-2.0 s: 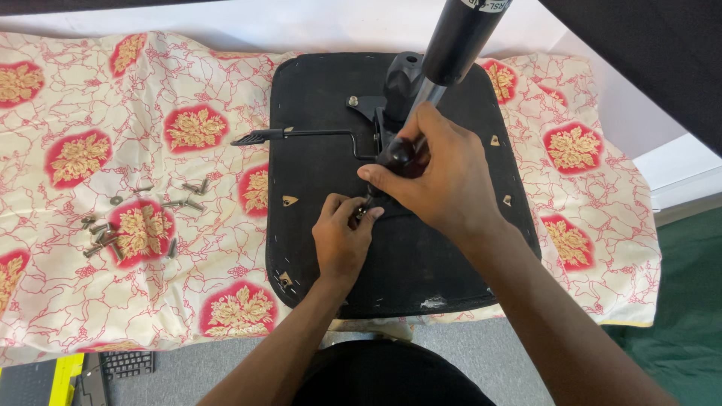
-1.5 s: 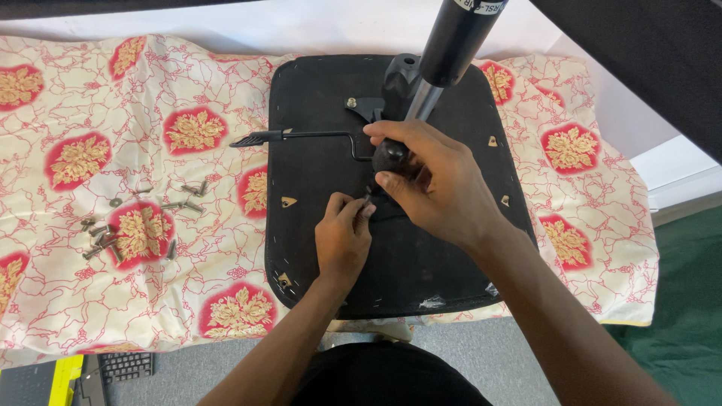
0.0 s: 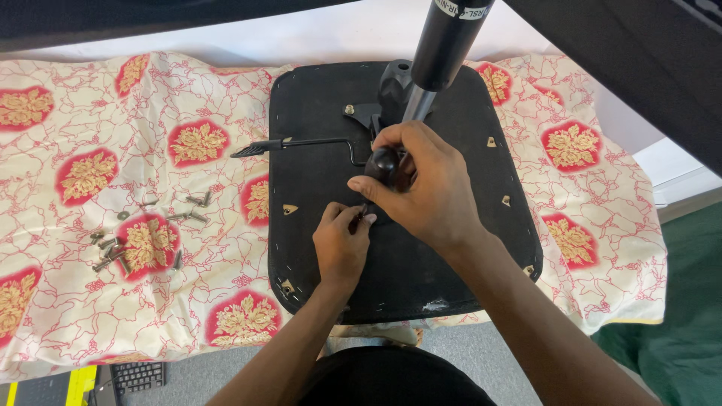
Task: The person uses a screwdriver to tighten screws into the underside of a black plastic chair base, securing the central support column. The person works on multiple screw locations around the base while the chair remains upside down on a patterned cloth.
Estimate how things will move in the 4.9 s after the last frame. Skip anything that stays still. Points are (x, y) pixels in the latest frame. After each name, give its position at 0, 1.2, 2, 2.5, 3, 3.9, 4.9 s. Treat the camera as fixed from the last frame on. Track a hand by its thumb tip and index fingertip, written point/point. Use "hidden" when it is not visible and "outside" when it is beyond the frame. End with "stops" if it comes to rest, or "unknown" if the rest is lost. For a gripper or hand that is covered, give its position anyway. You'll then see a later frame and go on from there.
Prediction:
black-handled screwdriver: (380, 170) (392, 175) (395, 158) (371, 172) (381, 172) (379, 160) (382, 165)
left hand: (371, 214)/(363, 206) (370, 230)/(369, 218) (377, 232)/(371, 219) (369, 238)/(368, 223) (371, 243)/(369, 225) (374, 236)/(367, 221) (370, 234)/(367, 224)
right hand: (355, 186)/(380, 151) (376, 192)/(383, 149) (384, 177)/(384, 123) (362, 191)/(354, 142) (370, 188)/(369, 142) (374, 176)/(372, 129) (372, 178)/(373, 133)

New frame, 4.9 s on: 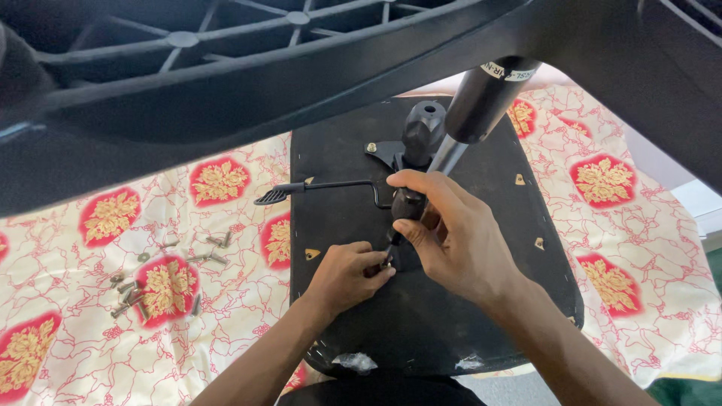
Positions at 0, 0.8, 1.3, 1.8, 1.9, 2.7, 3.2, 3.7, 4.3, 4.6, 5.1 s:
black-handled screwdriver: (405, 212) (415, 204) (402, 211) (414, 210) (412, 209) (411, 214) (419, 208) (422, 207) (419, 211) (420, 207) (414, 211)
right hand: (395, 225)/(395, 180) (390, 211)/(411, 178) (393, 226)/(386, 166) (380, 214)/(408, 184) (377, 216)/(405, 188) (379, 228)/(416, 186) (379, 211)/(410, 186) (398, 188)/(416, 187) (385, 203)/(410, 190) (386, 201)/(412, 188) (382, 210)/(405, 196)

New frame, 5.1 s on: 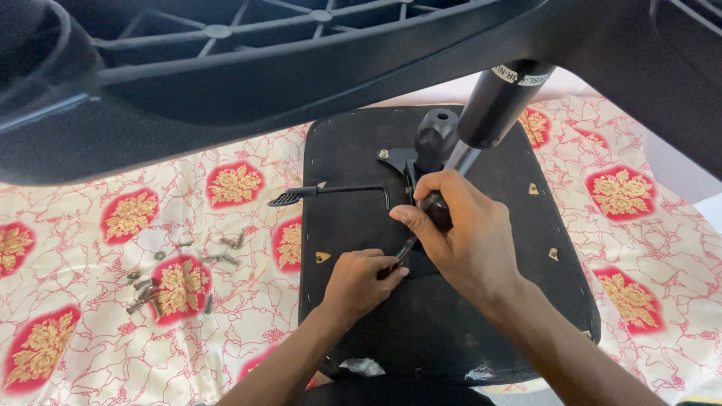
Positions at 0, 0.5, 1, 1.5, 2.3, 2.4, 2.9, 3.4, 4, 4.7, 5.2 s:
right hand: (397, 210)/(420, 198) (395, 212)/(416, 199) (410, 206)/(414, 194) (409, 206)/(417, 186) (392, 226)/(416, 181) (387, 224)/(412, 187) (416, 223)/(409, 183) (388, 215)/(409, 185) (414, 217)/(402, 176) (388, 215)/(420, 181) (418, 220)/(405, 166)

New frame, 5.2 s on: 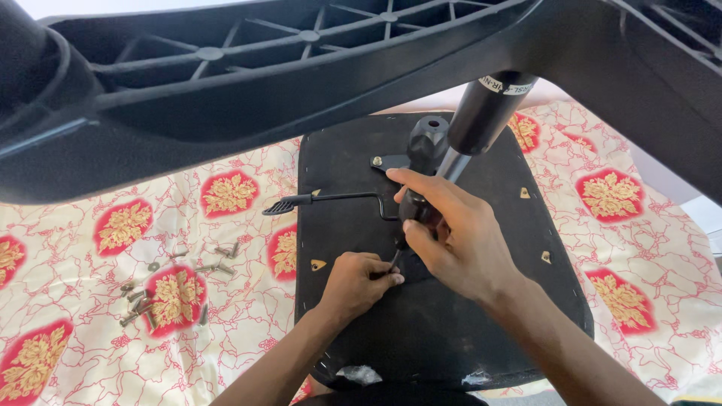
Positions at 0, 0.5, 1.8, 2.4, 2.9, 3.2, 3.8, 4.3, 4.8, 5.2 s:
right hand: (411, 226)/(397, 174) (393, 229)/(406, 185) (409, 223)/(406, 174) (396, 224)/(412, 183) (405, 223)/(405, 177) (394, 224)/(423, 189) (411, 216)/(403, 173) (392, 224)/(419, 187) (390, 222)/(428, 191) (390, 222)/(414, 190)

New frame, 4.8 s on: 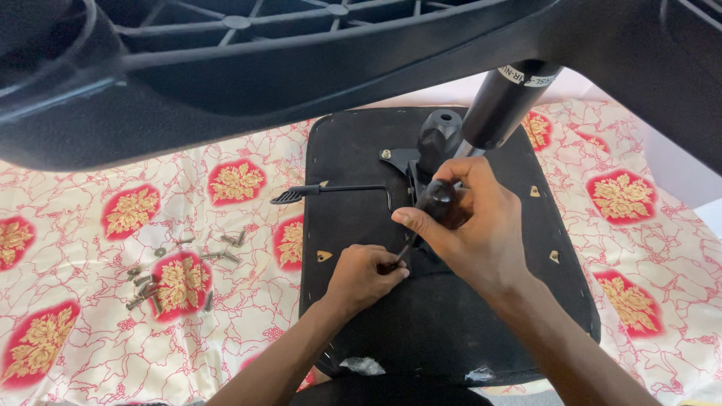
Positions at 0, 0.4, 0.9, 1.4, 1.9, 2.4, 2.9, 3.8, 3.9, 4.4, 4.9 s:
black-handled screwdriver: (432, 205) (433, 203) (416, 208) (421, 201) (433, 209) (422, 210) (425, 207) (420, 203) (418, 206) (421, 215) (427, 218)
right hand: (401, 213)/(441, 183) (401, 213)/(426, 182) (393, 217)/(402, 177) (404, 213)/(416, 179) (402, 204)/(429, 188) (410, 226)/(412, 177) (409, 222)/(417, 172) (411, 219)/(418, 162) (411, 226)/(413, 173) (399, 237)/(410, 180) (396, 236)/(419, 187)

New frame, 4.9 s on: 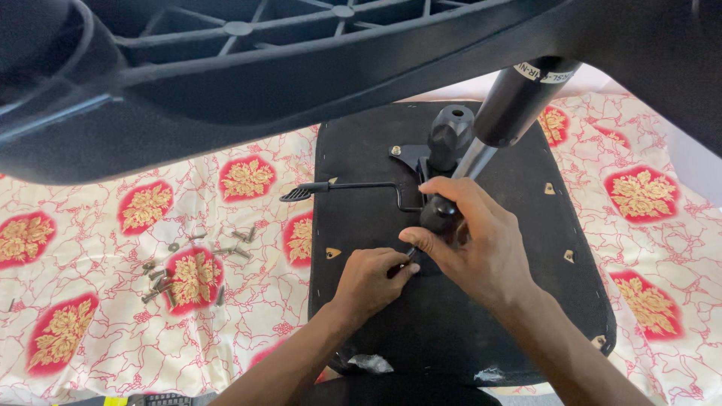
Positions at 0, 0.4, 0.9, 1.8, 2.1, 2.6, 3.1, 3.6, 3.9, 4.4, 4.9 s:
right hand: (404, 237)/(428, 187) (411, 238)/(420, 177) (418, 237)/(433, 181) (434, 232)/(450, 175) (425, 226)/(437, 185) (418, 228)/(443, 182) (422, 233)/(429, 182) (416, 231)/(423, 189) (418, 239)/(411, 189) (410, 234)/(431, 181) (417, 237)/(419, 187)

